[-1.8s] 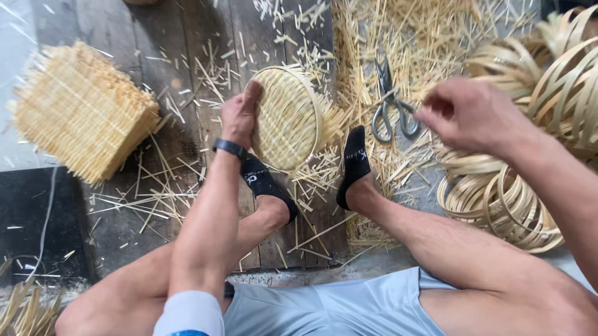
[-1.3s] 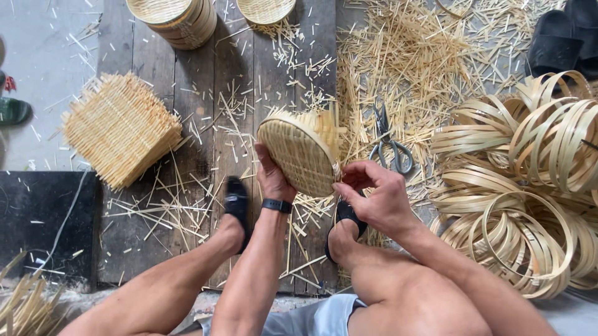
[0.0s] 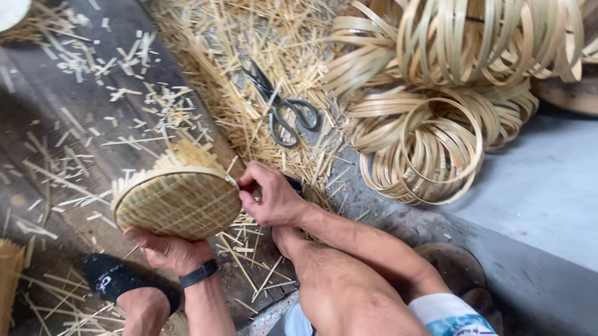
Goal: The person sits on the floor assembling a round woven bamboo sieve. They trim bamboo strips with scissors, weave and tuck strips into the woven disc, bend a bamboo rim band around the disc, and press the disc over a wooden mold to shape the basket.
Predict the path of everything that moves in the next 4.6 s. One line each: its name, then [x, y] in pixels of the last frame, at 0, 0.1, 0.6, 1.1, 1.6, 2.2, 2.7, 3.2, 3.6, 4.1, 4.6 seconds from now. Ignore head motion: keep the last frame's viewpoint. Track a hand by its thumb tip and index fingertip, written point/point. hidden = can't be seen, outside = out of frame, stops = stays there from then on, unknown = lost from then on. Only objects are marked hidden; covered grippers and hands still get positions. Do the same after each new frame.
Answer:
round woven bamboo sieve: [178, 203] [182, 202] [168, 213] [185, 219] [184, 216] [179, 216] [178, 204] stops
bamboo rim ring: [441, 140] [441, 140] [441, 145] [469, 143] [394, 164] [383, 169] [324, 191] [311, 219] [303, 215] [305, 217] [320, 180]
left hand: [133, 242]/[138, 205] [140, 238]/[144, 207] [131, 244]/[136, 205] [147, 252]/[155, 212] [146, 243]/[155, 214] [140, 239]/[147, 221] [173, 212]/[117, 228] [286, 223]/[288, 212] [281, 217]/[278, 206] [281, 217]/[282, 206] [296, 221]/[285, 201]
right hand: [243, 193]/[244, 184] [246, 193]/[249, 184] [453, 187]/[455, 162] [483, 208]/[484, 186] [437, 204]/[437, 183] [407, 194]/[407, 174] [355, 216]/[342, 195] [322, 215]/[307, 206] [310, 209]/[297, 197] [310, 211]/[299, 202] [333, 220]/[329, 210]

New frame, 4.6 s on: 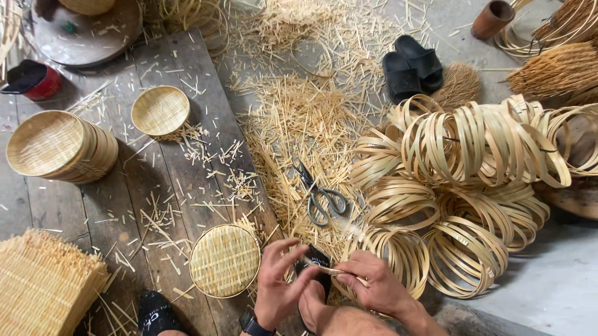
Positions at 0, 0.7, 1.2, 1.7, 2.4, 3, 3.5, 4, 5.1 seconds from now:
bunch of bamboo rim rings: [392, 261] [398, 269] [512, 260] [481, 253] hidden hidden hidden hidden hidden
pair of bamboo rim rings: hidden hidden hidden hidden [509, 218] [381, 262] [344, 249] [346, 271] [313, 262]
left hand: [310, 267]/[304, 249] [275, 280]/[274, 269] [279, 283]/[278, 271] [267, 274]/[265, 265] [279, 277]/[276, 266] [345, 241]/[354, 236] [347, 278]/[351, 254] [343, 294]/[333, 265] [317, 296]/[307, 259]
right hand: [342, 279]/[339, 269] [384, 302]/[391, 282] [543, 283]/[558, 288] [551, 182]/[574, 160] [491, 255]/[499, 253] [381, 307]/[377, 297] [366, 279]/[389, 243] [367, 283]/[368, 271] [471, 293]/[490, 280]

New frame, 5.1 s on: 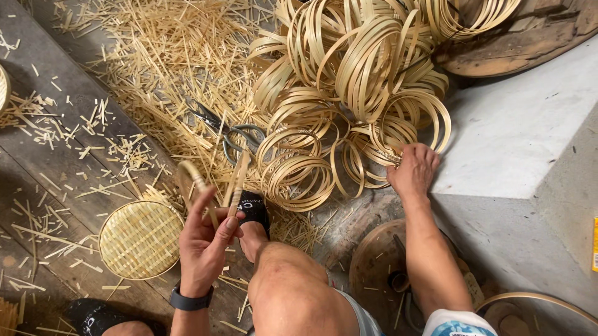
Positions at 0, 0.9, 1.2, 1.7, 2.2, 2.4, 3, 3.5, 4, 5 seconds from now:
pair of bamboo rim rings: [217, 191] [247, 181] [240, 183] [243, 175] [225, 181] [222, 182] [209, 183] [212, 184] [228, 185] hidden
small bunch of bamboo rim rings: [378, 154] [317, 173] [281, 171] [268, 163] [260, 170] [261, 172] [248, 174] [250, 171] [297, 154] [380, 128]
left hand: [231, 222]/[211, 190] [275, 206]/[272, 193] [276, 194]/[271, 175] [266, 191]/[266, 174] [260, 180]/[265, 178] [255, 179]/[258, 178] [244, 174]/[244, 177] [241, 173]/[243, 180] [228, 187]/[239, 178] [240, 197]/[228, 185]
right hand: [388, 166]/[402, 148] [309, 216]/[309, 206] [280, 208]/[278, 197] [269, 204]/[268, 188] [270, 202]/[265, 201] [274, 208]/[277, 198] [268, 190]/[269, 178] [268, 195]/[257, 180] [305, 188]/[308, 188] [322, 203]/[324, 200]

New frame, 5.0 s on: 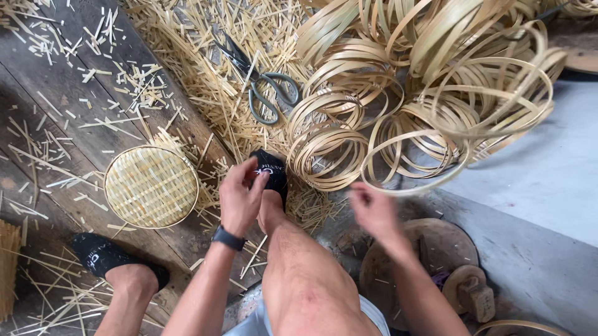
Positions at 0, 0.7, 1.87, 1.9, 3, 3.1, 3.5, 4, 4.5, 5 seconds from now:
round woven bamboo sieve: [150, 187] [150, 187] [150, 187] [150, 187] [150, 187] [150, 187] [150, 187] [148, 170] [123, 170] [126, 175]
small bunch of bamboo rim rings: [448, 126] [496, 118] stops
bunch of bamboo rim rings: [327, 157] [345, 153] [352, 153] [352, 153] [356, 152] [355, 151] [374, 140] stops
left hand: [265, 174]/[253, 157] [322, 198]/[325, 167] [316, 191]/[316, 169] [316, 191]/[316, 169] [316, 195]/[323, 175] [319, 193]/[325, 174] [268, 158]/[249, 138] [101, 174]/[105, 171] [87, 187]/[99, 173] [108, 185]/[117, 165]
right hand: [352, 195]/[353, 189] [322, 201]/[319, 188] [352, 177]/[347, 163] [352, 175]/[348, 158] [335, 181]/[338, 171] [339, 182]/[342, 171] [373, 158]/[403, 138] [190, 161]/[193, 150] [171, 161]/[155, 150] [160, 165]/[135, 154]

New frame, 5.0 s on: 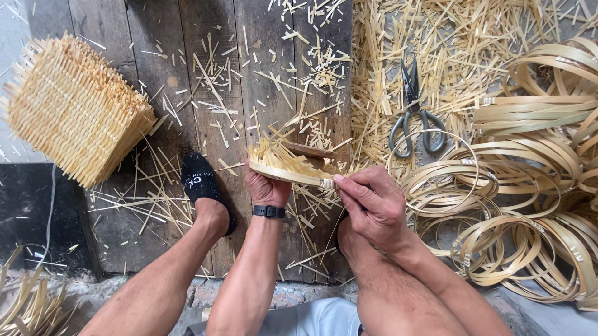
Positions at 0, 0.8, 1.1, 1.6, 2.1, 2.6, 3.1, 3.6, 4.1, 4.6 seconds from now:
round woven bamboo sieve: [292, 170] [294, 156] stops
bamboo rim ring: [435, 173] [435, 173] [435, 173] [395, 167] [409, 237] [395, 248] [399, 186] hidden hidden hidden
thin bamboo rim ring: hidden hidden hidden hidden hidden hidden hidden hidden [462, 180] [470, 151]
left hand: [251, 154]/[264, 141] [257, 157]/[252, 139] [263, 143]/[257, 126] [364, 184]/[366, 167] [381, 246]/[398, 215] [375, 268]/[382, 255] [344, 222]/[329, 185] [305, 194]/[296, 171] [334, 204]/[331, 187] [498, 302]/[520, 278]
right hand: [339, 190]/[337, 176] [340, 166]/[343, 154] [339, 172]/[340, 161] [417, 184]/[421, 169] [419, 262]/[424, 233] [404, 268]/[393, 252] [449, 190]/[447, 184] [498, 180]/[495, 176] [494, 212]/[502, 207] [534, 304]/[551, 297]

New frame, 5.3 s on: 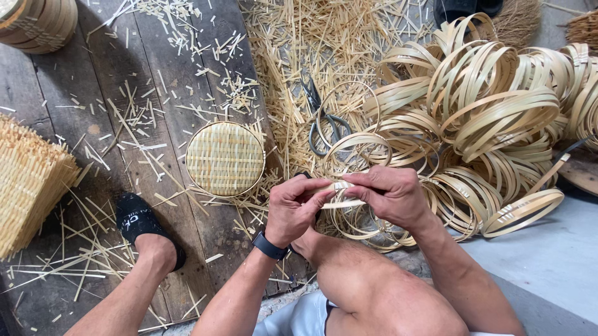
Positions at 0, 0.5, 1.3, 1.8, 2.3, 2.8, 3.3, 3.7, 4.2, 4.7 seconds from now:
bamboo rim ring: hidden hidden [357, 169] [341, 141] [341, 141] [341, 141] [341, 141] [332, 132] [348, 148] [335, 159]
bamboo rim ring: hidden hidden [362, 179] [364, 190] [359, 215] [366, 183] hidden hidden hidden hidden
left hand: [330, 194]/[328, 182] [271, 168]/[251, 147] [348, 193]/[345, 175] [356, 193]/[351, 179] [348, 209]/[345, 203] [310, 178]/[297, 160] [287, 182]/[282, 173] [313, 190]/[303, 165] [336, 202]/[339, 187] [329, 197]/[335, 192]
right hand: [348, 192]/[346, 175] [454, 66]/[448, 76] [372, 195]/[371, 165] [375, 188]/[378, 178] [372, 206]/[367, 200] [385, 154]/[386, 152] [373, 144]/[376, 144] [344, 155]/[348, 162] [341, 190]/[338, 182] [339, 189]/[337, 185]

